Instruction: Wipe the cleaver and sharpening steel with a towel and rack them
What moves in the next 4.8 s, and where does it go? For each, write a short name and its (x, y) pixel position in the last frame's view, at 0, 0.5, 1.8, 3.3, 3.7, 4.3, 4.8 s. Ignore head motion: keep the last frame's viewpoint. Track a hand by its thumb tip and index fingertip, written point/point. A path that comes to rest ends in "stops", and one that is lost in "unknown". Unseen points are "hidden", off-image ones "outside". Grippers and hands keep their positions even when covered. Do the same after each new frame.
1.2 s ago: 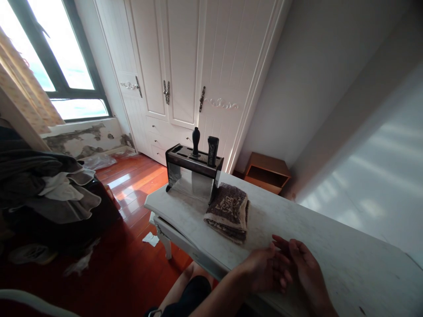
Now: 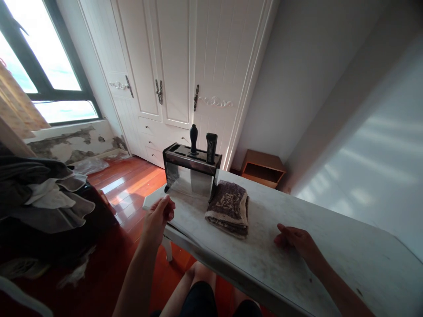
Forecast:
black-handled steel cleaver: (204, 174) (204, 174) (204, 174) (201, 148) (205, 106) (272, 159) (317, 211)
brown patterned towel: (228, 207) (228, 207) (244, 213) (246, 215) (246, 215) (261, 217) (300, 243)
left hand: (171, 196)/(170, 205) (167, 184)/(162, 190) (229, 167)/(234, 149) (221, 115)/(200, 114) (226, 41)/(199, 48) (259, 103)/(241, 124) (254, 191)/(261, 208)
right hand: (277, 224)/(277, 239) (270, 227)/(272, 239) (244, 243)/(239, 218) (244, 243)/(240, 218) (245, 243)/(240, 218) (261, 245)/(255, 220) (302, 262)/(294, 235)

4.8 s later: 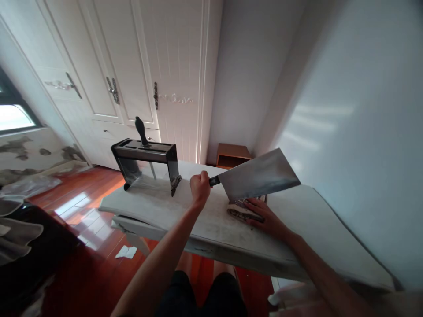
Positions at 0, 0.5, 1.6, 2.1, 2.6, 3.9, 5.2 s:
black-handled steel cleaver: (250, 178) (232, 173) (229, 179) (231, 179) (237, 182) (243, 191) (239, 183)
brown patterned towel: (246, 207) (263, 209) (273, 199) (250, 193) (249, 196) (279, 177) (240, 199)
left hand: (203, 171)/(209, 184) (213, 189)/(218, 204) (220, 199)/(216, 210) (222, 200)/(217, 209) (227, 204)/(221, 209) (227, 208)/(222, 217) (225, 207)/(221, 213)
right hand: (247, 220)/(243, 203) (258, 207)/(260, 211) (273, 191)/(274, 194) (259, 181)/(251, 182) (247, 190)/(241, 189) (283, 172)/(279, 170) (239, 209)/(233, 196)

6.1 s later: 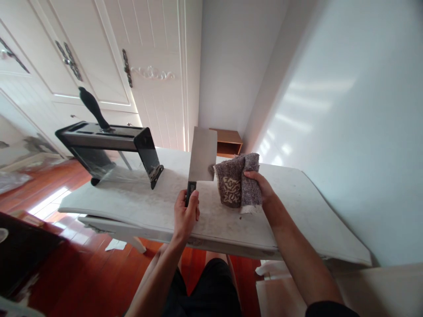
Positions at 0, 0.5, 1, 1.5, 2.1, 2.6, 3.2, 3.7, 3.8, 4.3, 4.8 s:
black-handled steel cleaver: (201, 162) (202, 158) (203, 157) (209, 157) (193, 159) (204, 161) (201, 166) (211, 157) (207, 164) (198, 169) (216, 166)
brown patterned towel: (238, 181) (232, 179) (226, 188) (227, 189) (222, 186) (230, 195) (240, 178) (210, 179) (202, 190) (219, 189) (216, 196)
left hand: (197, 191)/(194, 199) (201, 199)/(196, 197) (210, 192)/(205, 190) (222, 193)/(211, 187) (216, 194)/(206, 190) (223, 201)/(212, 196) (195, 186)/(201, 197) (196, 188)/(204, 202) (198, 190)/(201, 204) (187, 184)/(198, 199) (195, 188)/(202, 209)
right hand: (243, 175)/(238, 173) (246, 170)/(241, 166) (236, 173)/(227, 175) (230, 175)/(223, 178) (222, 192)/(220, 182) (237, 198)/(218, 184) (235, 175)/(246, 157) (210, 188)/(208, 165) (206, 196)/(199, 177) (221, 194)/(213, 181) (215, 205)/(212, 183)

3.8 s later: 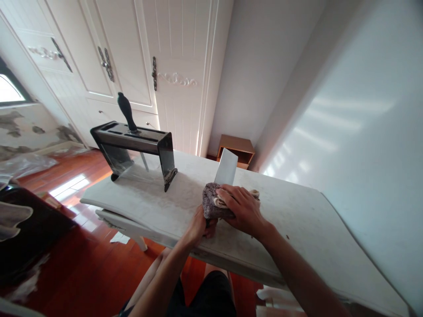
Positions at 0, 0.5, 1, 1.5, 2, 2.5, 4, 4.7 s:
black-handled steel cleaver: (224, 174) (214, 178) (233, 178) (233, 188) (234, 188) (222, 181) (231, 190) (232, 201)
brown patterned towel: (217, 202) (233, 202) (232, 211) (248, 193) (256, 186) (241, 198) (252, 190) (245, 190)
left hand: (213, 201)/(213, 215) (202, 193)/(211, 209) (210, 198)/(214, 220) (223, 200)/(221, 215) (222, 199)/(221, 214) (209, 191)/(213, 210) (219, 203)/(221, 221) (232, 221)/(224, 224)
right hand: (221, 208)/(216, 188) (234, 207)/(228, 193) (229, 219)/(229, 197) (246, 192)/(254, 174) (254, 184)/(266, 169) (238, 201)/(240, 181) (247, 193)/(256, 174) (241, 192)/(244, 173)

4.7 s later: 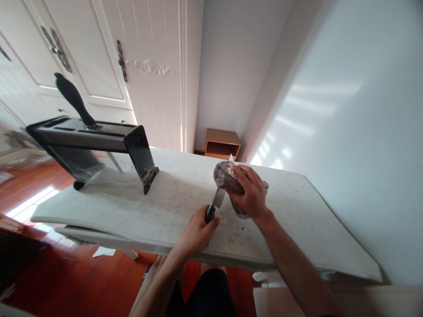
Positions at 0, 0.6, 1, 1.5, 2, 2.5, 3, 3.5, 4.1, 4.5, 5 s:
black-handled steel cleaver: (219, 196) (227, 177) (225, 196) (222, 188) (226, 189) (229, 198) (233, 198) (230, 195) (215, 187) (208, 182) (199, 178)
brown patterned towel: (231, 183) (223, 206) (244, 182) (260, 182) (281, 172) (282, 166) (293, 180) (271, 186) (249, 192) (235, 208) (240, 224)
left hand: (221, 217)/(213, 221) (224, 218)/(218, 216) (223, 221)/(210, 223) (216, 216)/(208, 219) (209, 219)/(206, 225) (211, 226)/(205, 230) (212, 226)/(209, 231) (207, 223)/(209, 229) (196, 211)/(201, 225) (190, 205)/(196, 221) (185, 201)/(192, 218)
right hand: (227, 185)/(229, 164) (222, 211)/(208, 197) (241, 181)/(242, 159) (258, 173)/(260, 157) (281, 162)/(285, 157) (266, 154)/(256, 149) (279, 168)/(270, 160) unknown

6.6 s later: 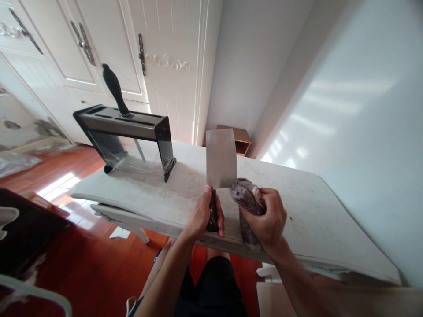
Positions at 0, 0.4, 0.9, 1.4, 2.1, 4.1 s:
black-handled steel cleaver: (221, 166) (225, 169) (234, 167) (234, 172) (250, 163) (230, 169)
brown patterned towel: (249, 208) (267, 202) (240, 204) (259, 212) (250, 196) hidden
left hand: (208, 187)/(219, 208) (210, 187)/(217, 207) (203, 191)/(225, 213) (206, 190)/(225, 209) (229, 199)/(226, 219) (217, 190)/(212, 185)
right hand: (242, 200)/(254, 200) (263, 193)/(275, 182) (237, 201)/(224, 182) (254, 207)/(242, 191) (248, 191)/(244, 172) unknown

